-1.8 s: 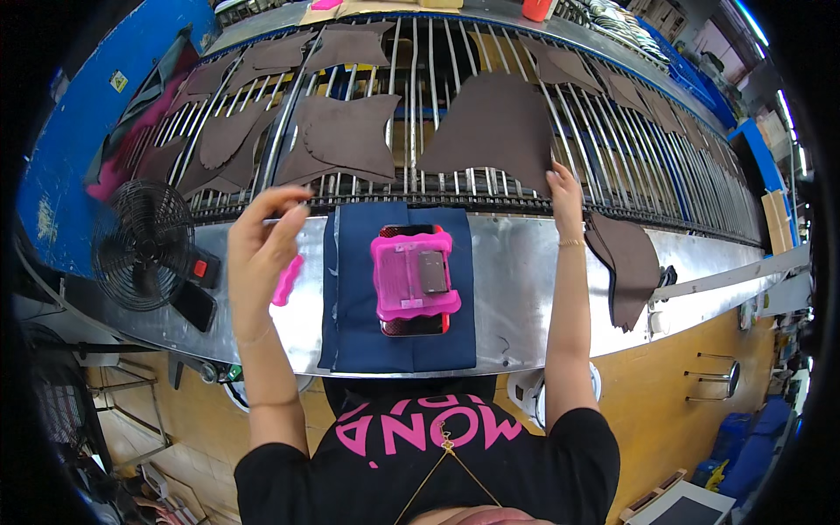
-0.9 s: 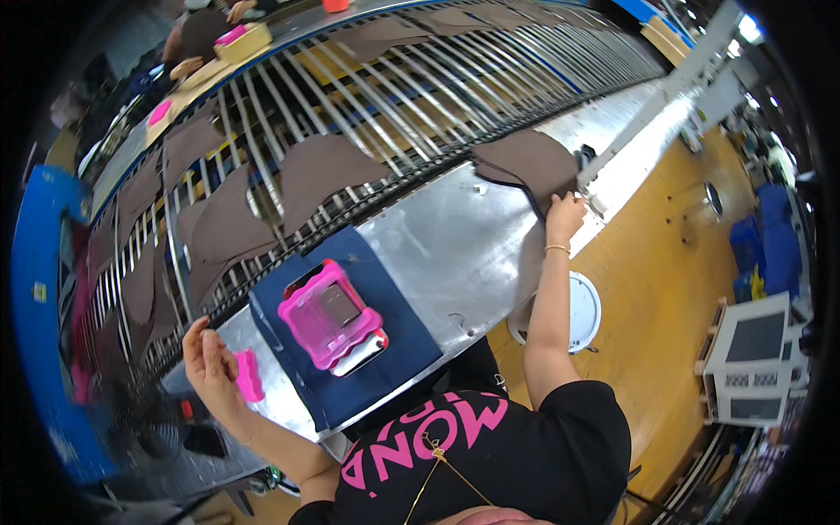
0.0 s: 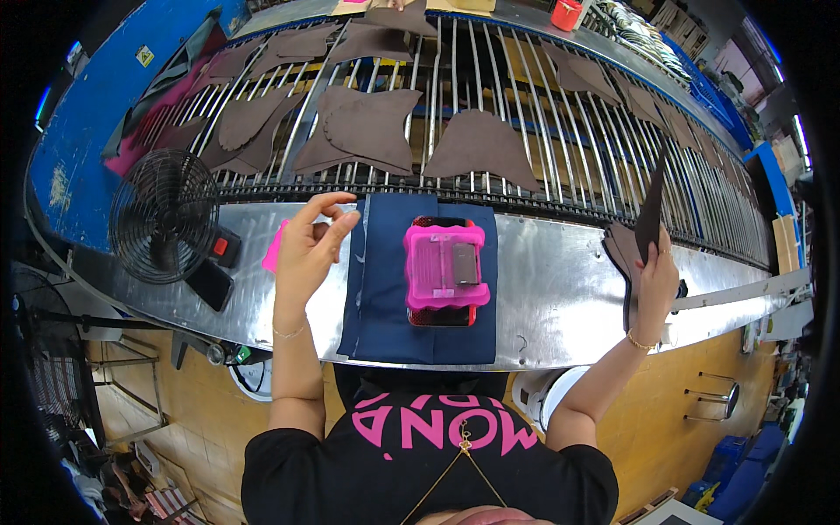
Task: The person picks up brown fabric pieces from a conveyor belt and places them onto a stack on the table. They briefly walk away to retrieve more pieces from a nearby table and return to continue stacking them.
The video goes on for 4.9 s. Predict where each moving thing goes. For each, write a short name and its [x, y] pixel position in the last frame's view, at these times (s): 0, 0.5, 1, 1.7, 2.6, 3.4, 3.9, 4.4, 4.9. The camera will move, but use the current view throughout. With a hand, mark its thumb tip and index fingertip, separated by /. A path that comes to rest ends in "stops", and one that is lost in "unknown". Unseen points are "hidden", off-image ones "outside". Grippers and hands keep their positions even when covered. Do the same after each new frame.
brown fabric piece: [651, 213] [420, 126] [433, 174] [632, 267] [451, 123] [433, 133] stops
brown fabric piece: hidden [641, 271] [641, 271] [641, 271] [641, 271] [647, 268] [629, 147] [402, 151] [510, 218]
left hand: [355, 219]/[351, 199] [298, 195]/[310, 191] [313, 235]/[314, 230] [534, 239]/[533, 237] [270, 213]/[235, 189] [336, 197]/[308, 160] [382, 192]/[350, 143] [274, 221]/[274, 215] [388, 238]/[389, 231]
right hand: [654, 246]/[662, 223] [493, 217]/[494, 198] [496, 253]/[496, 246] [635, 310]/[640, 304] [479, 135]/[487, 129] [639, 307]/[655, 314] [644, 227]/[655, 205] [458, 251]/[468, 237] [530, 276]/[533, 270]

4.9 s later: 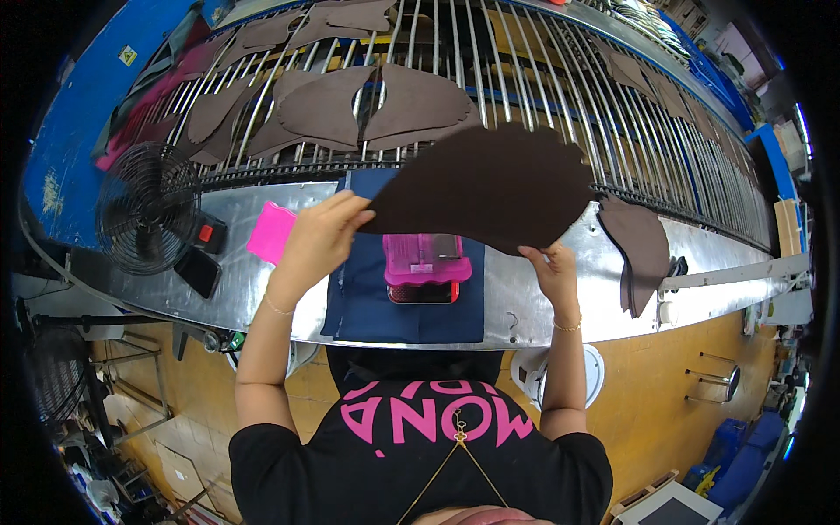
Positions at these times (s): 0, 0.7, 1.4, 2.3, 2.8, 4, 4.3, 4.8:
brown fabric piece: [488, 186] [567, 171] [435, 65] [406, 90] stops
brown fabric piece: [638, 247] [638, 247] [638, 247] [638, 247] [646, 244] [396, 142] [511, 205] [625, 206]
left hand: [365, 214]/[366, 206] [586, 115]/[582, 113] [475, 103]/[498, 68] [328, 195]/[313, 153] [335, 208]/[319, 163] [273, 217]/[272, 212] [381, 225]/[377, 214] [544, 217]/[528, 193]
right hand: [519, 250]/[522, 244] [629, 209]/[647, 185] [478, 112]/[481, 98] [635, 285]/[650, 300] [644, 288]/[657, 287] [472, 227]/[480, 224] [531, 257]/[536, 251] [686, 282]/[690, 272]

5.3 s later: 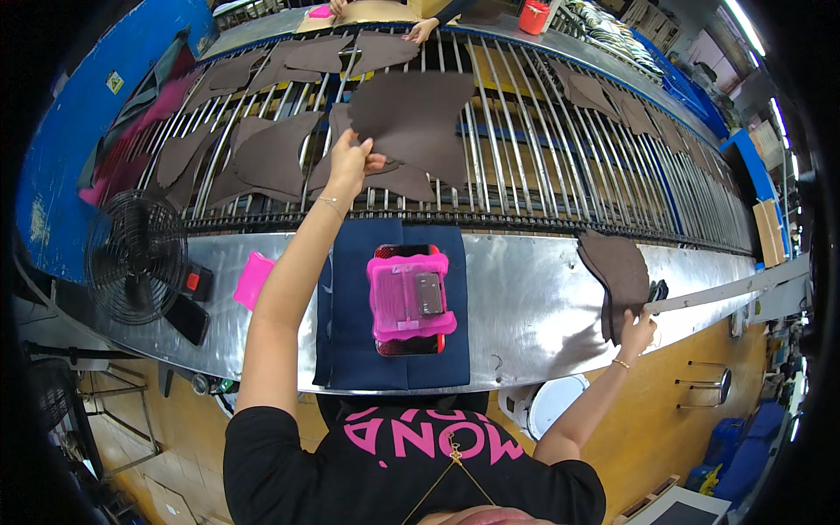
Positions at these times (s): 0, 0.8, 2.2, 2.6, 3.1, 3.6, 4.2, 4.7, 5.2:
brown fabric piece: [413, 121] [374, 147] stops
brown fabric piece: [619, 273] [625, 275] [427, 230] [555, 290] [541, 170] [496, 167] [505, 180] stops
brown fabric piece: hidden hidden [626, 308] [626, 308] [626, 308] [626, 308] [626, 308] [660, 294] [659, 222]
left hand: [371, 139]/[364, 131] [316, 178]/[300, 166] [306, 275]/[306, 272] [432, 282]/[427, 276] [372, 208]/[375, 184] [259, 265]/[253, 246] [295, 249]/[289, 225] [284, 265]/[277, 241] [340, 238]/[327, 194]
right hand: [629, 310]/[645, 307] [618, 315]/[632, 317] [479, 289]/[478, 280] [564, 320]/[566, 317] [574, 212]/[578, 198] [531, 176]/[540, 165] [613, 313]/[628, 320] [621, 310]/[633, 312] [634, 261]/[632, 245]

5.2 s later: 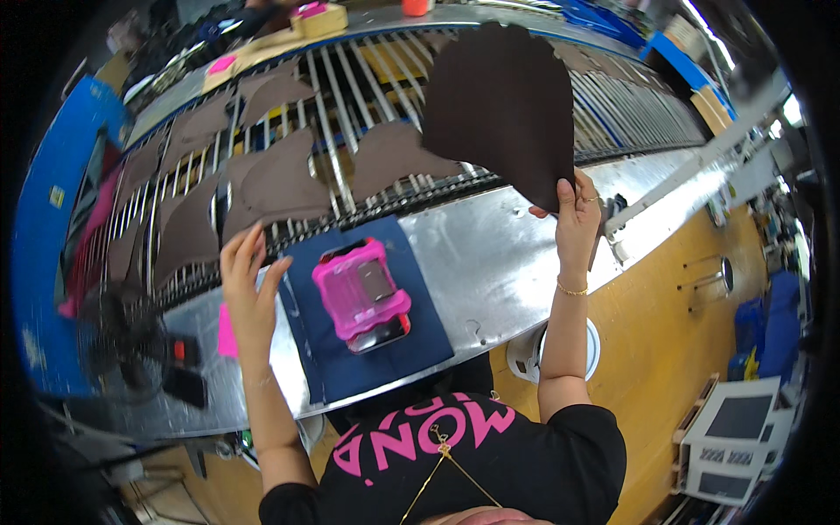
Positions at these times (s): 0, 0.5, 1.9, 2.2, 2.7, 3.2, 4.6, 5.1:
brown fabric piece: [505, 112] [286, 199] [432, 162] [375, 128] [348, 153] [309, 192] stops
brown fabric piece: hidden [564, 201] [564, 201] [564, 201] [564, 201] [564, 201] [282, 204] [399, 222]
left hand: [281, 260]/[257, 226] [200, 312]/[198, 305] [413, 83]/[419, 66] [327, 77]/[323, 52] [207, 319]/[168, 298] [234, 303]/[199, 281] [210, 301]/[207, 299] [296, 296]/[294, 290]
right hand: [565, 181]/[558, 167] [377, 269]/[378, 245] [530, 164]/[532, 144] [436, 131]/[439, 119] [390, 133]/[393, 124] [551, 199]/[569, 193] [361, 267]/[358, 240] [448, 263]/[450, 259]

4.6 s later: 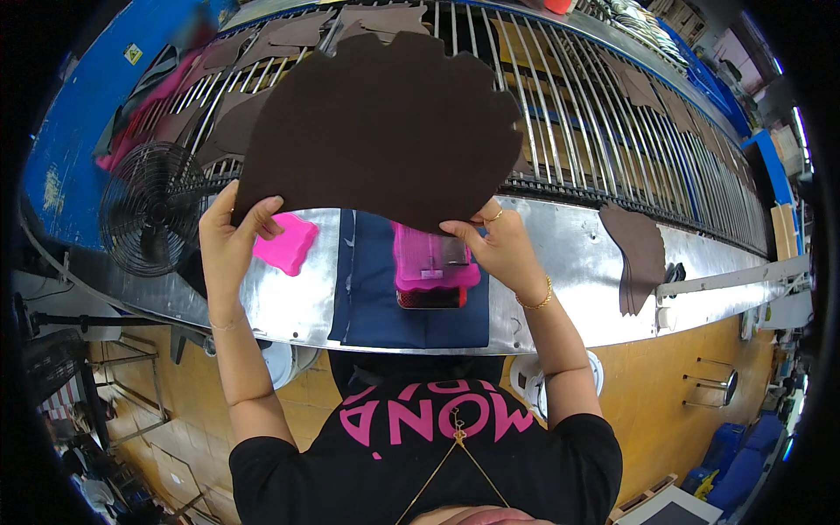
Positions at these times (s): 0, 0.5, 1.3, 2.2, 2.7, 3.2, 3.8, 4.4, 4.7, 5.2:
brown fabric piece: [387, 131] [487, 197] [558, 154] [429, 103] [429, 103] [429, 103] [429, 103] [429, 103] [429, 103] hidden
brown fabric piece: [637, 249] [637, 249] [637, 249] [637, 249] [641, 245] [653, 141] [367, 134] [536, 220] [615, 211] [516, 89]
left hand: [276, 198]/[272, 195] [367, 226]/[368, 220] [564, 91]/[563, 83] [286, 180]/[280, 157] [312, 194]/[306, 169] [366, 184]/[355, 143] [240, 220]/[243, 214] [407, 225]/[406, 216] [510, 239]/[506, 214] [462, 94]/[457, 79]
right hand: [448, 225]/[455, 198] [520, 255]/[524, 252] [604, 197]/[618, 179] [520, 151]/[525, 154] [633, 287]/[649, 298] [652, 225]/[661, 208] [446, 234]/[455, 221] [542, 270]/[549, 266] [640, 280]/[645, 270] [637, 265]/[654, 254]

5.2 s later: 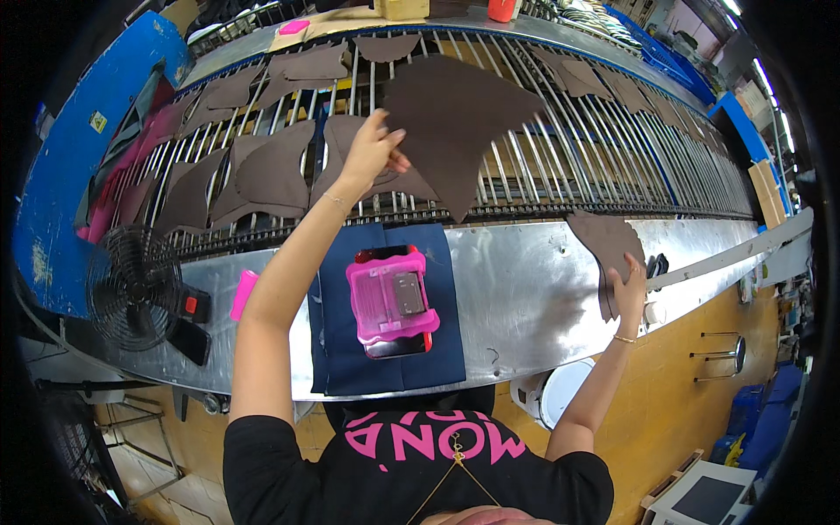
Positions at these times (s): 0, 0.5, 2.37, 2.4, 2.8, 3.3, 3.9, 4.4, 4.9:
brown fabric piece: [453, 121] [388, 149] [376, 154] [376, 154] [376, 154] [376, 154] [376, 154] [376, 154] hidden
brown fabric piece: [609, 249] [611, 250] [532, 280] [544, 278] [556, 166] [485, 138] [484, 144] [484, 144] hidden
brown fabric piece: hidden hidden hidden hidden [616, 256] [616, 256] [616, 256] [617, 241] [413, 158]
left hand: [404, 133]/[398, 118] [372, 166]/[359, 168] [410, 294]/[405, 284] [421, 292]/[416, 282] [411, 243]/[410, 215] [292, 263]/[282, 233] [318, 255]/[313, 224] [306, 272]/[296, 235] [304, 239]/[302, 222]
right hand: [613, 269]/[630, 254] [613, 290]/[633, 297] [559, 307]/[561, 301] [568, 307]/[570, 299] [566, 239]/[578, 222] [485, 164]/[488, 163] [610, 289]/[628, 295] [631, 273]/[641, 269] [502, 232]/[517, 213]

